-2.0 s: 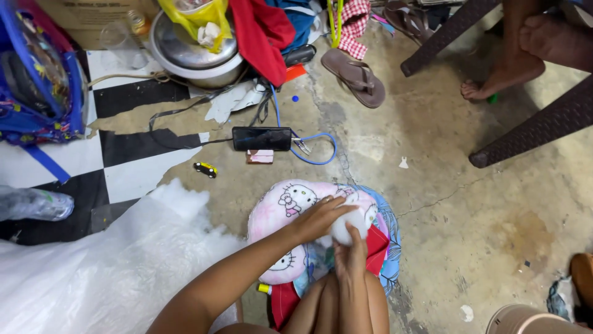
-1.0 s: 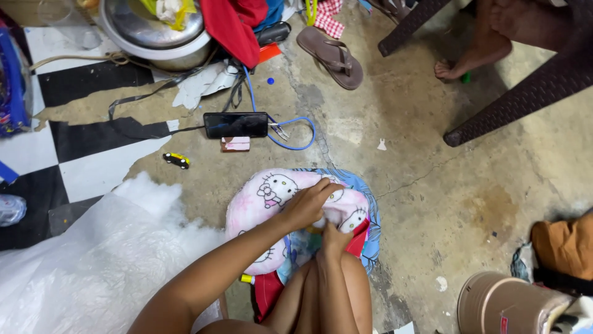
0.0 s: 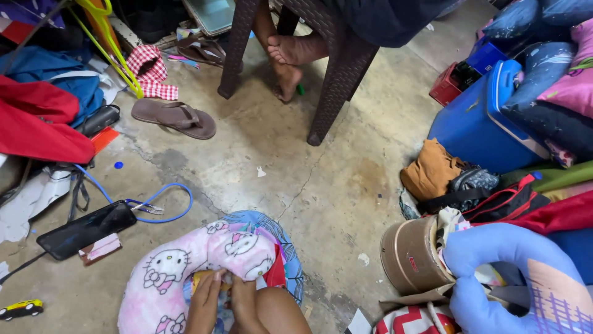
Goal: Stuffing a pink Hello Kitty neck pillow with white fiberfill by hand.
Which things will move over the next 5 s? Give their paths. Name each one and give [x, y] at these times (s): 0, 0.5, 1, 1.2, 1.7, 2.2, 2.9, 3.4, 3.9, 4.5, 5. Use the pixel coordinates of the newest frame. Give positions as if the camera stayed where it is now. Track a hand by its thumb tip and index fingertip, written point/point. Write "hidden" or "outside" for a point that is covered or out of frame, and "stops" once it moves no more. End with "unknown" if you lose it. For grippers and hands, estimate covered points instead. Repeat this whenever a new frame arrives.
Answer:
pink Hello Kitty neck pillow: [190, 262] [194, 259] [199, 260] [200, 265] [199, 270] [194, 281] [187, 290] [192, 297] [209, 293] [188, 295] [183, 288]
left hand: [219, 278]/[226, 275] [220, 272]/[222, 265] [220, 281]/[229, 272] [215, 279]/[229, 271] [203, 297]/[208, 302] [191, 273]/[234, 281] [211, 289]/[228, 294] outside [248, 299]/[259, 311] [243, 304]/[247, 301] [228, 307]/[231, 295]
right hand: [236, 272]/[233, 270] [236, 306]/[238, 275] [252, 300]/[244, 284] [225, 322]/[224, 321] [462, 294]/[455, 273] [404, 306]/[396, 274] outside outside outside outside [283, 292]/[274, 283]

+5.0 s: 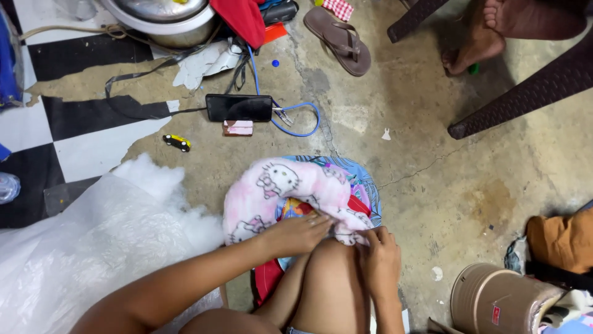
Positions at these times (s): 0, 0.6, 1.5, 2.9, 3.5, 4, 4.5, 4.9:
pink Hello Kitty neck pillow: [287, 193] [297, 188] [297, 196] [271, 190] [263, 188] [253, 193] [257, 193] [258, 182]
left hand: [317, 231]/[323, 222] [253, 202]/[222, 175] [346, 194]/[343, 192] [300, 178]/[293, 168] [312, 170]/[302, 169] [324, 194]/[321, 192] [294, 203]/[302, 174] [267, 156]/[271, 129]
right hand: [366, 248]/[362, 235] [308, 216]/[308, 204] [288, 189]/[297, 188] [289, 185]/[298, 202] [290, 181]/[303, 189] [275, 197]/[280, 197] [289, 199]/[288, 210] [262, 213]/[273, 194]

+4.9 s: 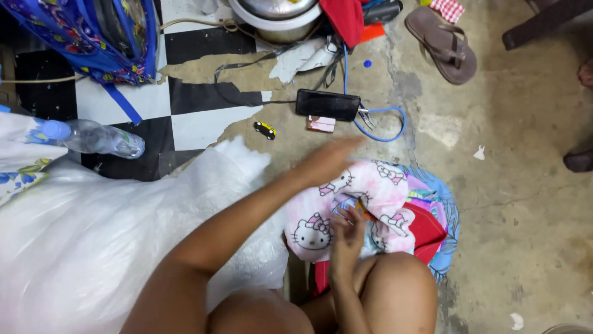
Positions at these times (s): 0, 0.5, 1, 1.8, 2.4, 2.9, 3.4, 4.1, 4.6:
pink Hello Kitty neck pillow: [341, 193] [341, 193] [341, 193] [381, 200] [388, 201] [377, 203] [357, 204] [363, 200] [361, 214]
medium white fiberfill clump: hidden [240, 180] [296, 208] [365, 242] [385, 217] [388, 220] hidden hidden hidden
left hand: [357, 172]/[367, 147] [245, 222]/[236, 159] [263, 217]/[264, 186] [386, 210]/[388, 207] [382, 195]/[401, 204] [404, 197]/[409, 196] [371, 220]/[395, 215] [339, 201]/[342, 153] [333, 231]/[303, 215]
right hand: [340, 225]/[354, 210] [231, 195]/[238, 174] [296, 221]/[305, 200] [373, 253]/[367, 238] [384, 214]/[393, 214] [398, 216]/[395, 221] [377, 225]/[380, 224] [358, 241]/[354, 238] [379, 267]/[372, 234]

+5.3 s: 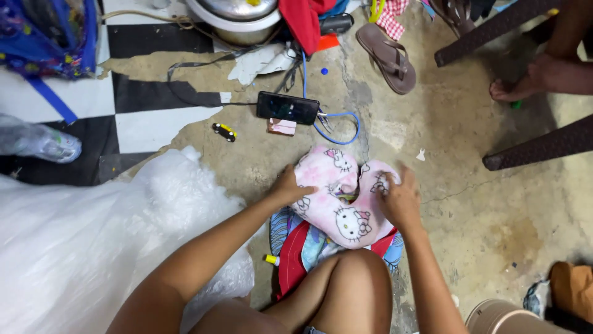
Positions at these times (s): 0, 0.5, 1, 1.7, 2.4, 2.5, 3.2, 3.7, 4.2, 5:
pink Hello Kitty neck pillow: [341, 206] [340, 223] [342, 210] [344, 209] [338, 205] [339, 204] [340, 205] [340, 206] [342, 207] [338, 204]
left hand: [316, 189]/[295, 167] [305, 239]/[299, 214] [312, 182]/[305, 184] [327, 174]/[323, 175] [299, 175]/[286, 172] [298, 183]/[294, 188] [301, 192]/[283, 190] [297, 191]/[295, 192] [311, 182]/[304, 185] [305, 242]/[300, 209]
right hand: [382, 199]/[373, 186] [375, 216]/[395, 198] [328, 190]/[322, 199] [296, 220]/[300, 219] [308, 194]/[317, 186] [306, 198]/[313, 192] [320, 197]/[320, 204] [303, 204]/[313, 225] [298, 222]/[306, 229] [321, 204]/[322, 215]

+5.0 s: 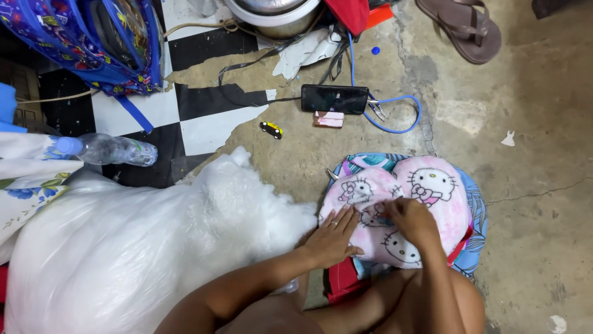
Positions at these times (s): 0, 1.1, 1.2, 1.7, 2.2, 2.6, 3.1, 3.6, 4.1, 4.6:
pink Hello Kitty neck pillow: [394, 213] [410, 222] [410, 222] [408, 208] [405, 205] [413, 206] [406, 208] [396, 207] [393, 214] [390, 211]
large white fiberfill clump: hidden [308, 234] [328, 232] [433, 257] [405, 230] [380, 217] [377, 206] [374, 207] [376, 215] [374, 204]
left hand: [360, 251]/[355, 214] [285, 253]/[278, 203] [275, 251]/[274, 202] [325, 215]/[339, 203] [376, 198]/[374, 197] [359, 189]/[369, 188] [372, 199]/[377, 181] [357, 194]/[363, 175] [363, 208]/[386, 180] [358, 202]/[368, 175]
right hand: [376, 210]/[380, 221] [323, 234]/[325, 220] [349, 230]/[348, 207] [479, 268]/[490, 254] [410, 251]/[399, 230] [438, 238]/[448, 214] [395, 204]/[405, 193] [375, 194]/[401, 186] [399, 188]/[391, 190] [382, 191]/[393, 189]

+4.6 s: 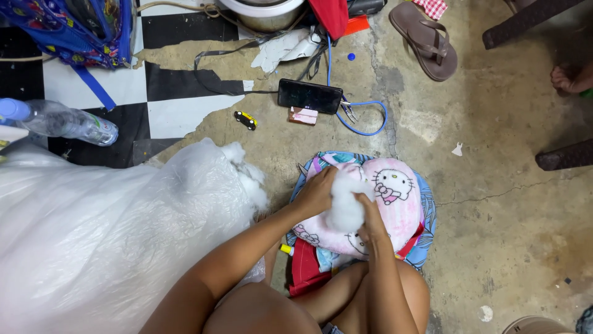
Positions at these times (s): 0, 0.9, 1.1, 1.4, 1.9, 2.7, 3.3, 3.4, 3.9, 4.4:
left hand: [332, 200]/[343, 174] [325, 197]/[324, 187] [328, 214]/[330, 202] [325, 209]/[337, 209] [326, 196]/[328, 195] [342, 209]/[345, 206] [340, 192]/[341, 189] [343, 194]/[343, 193] [343, 190]/[337, 191] [353, 206]/[352, 205]
right hand: [356, 190]/[365, 189] [361, 192]/[367, 188] [361, 194]/[370, 188] [357, 178]/[374, 185] [348, 193]/[370, 185] [366, 182]/[363, 185] [351, 207]/[359, 191] [351, 211]/[356, 194] [345, 200]/[359, 195] [375, 191]/[344, 182]

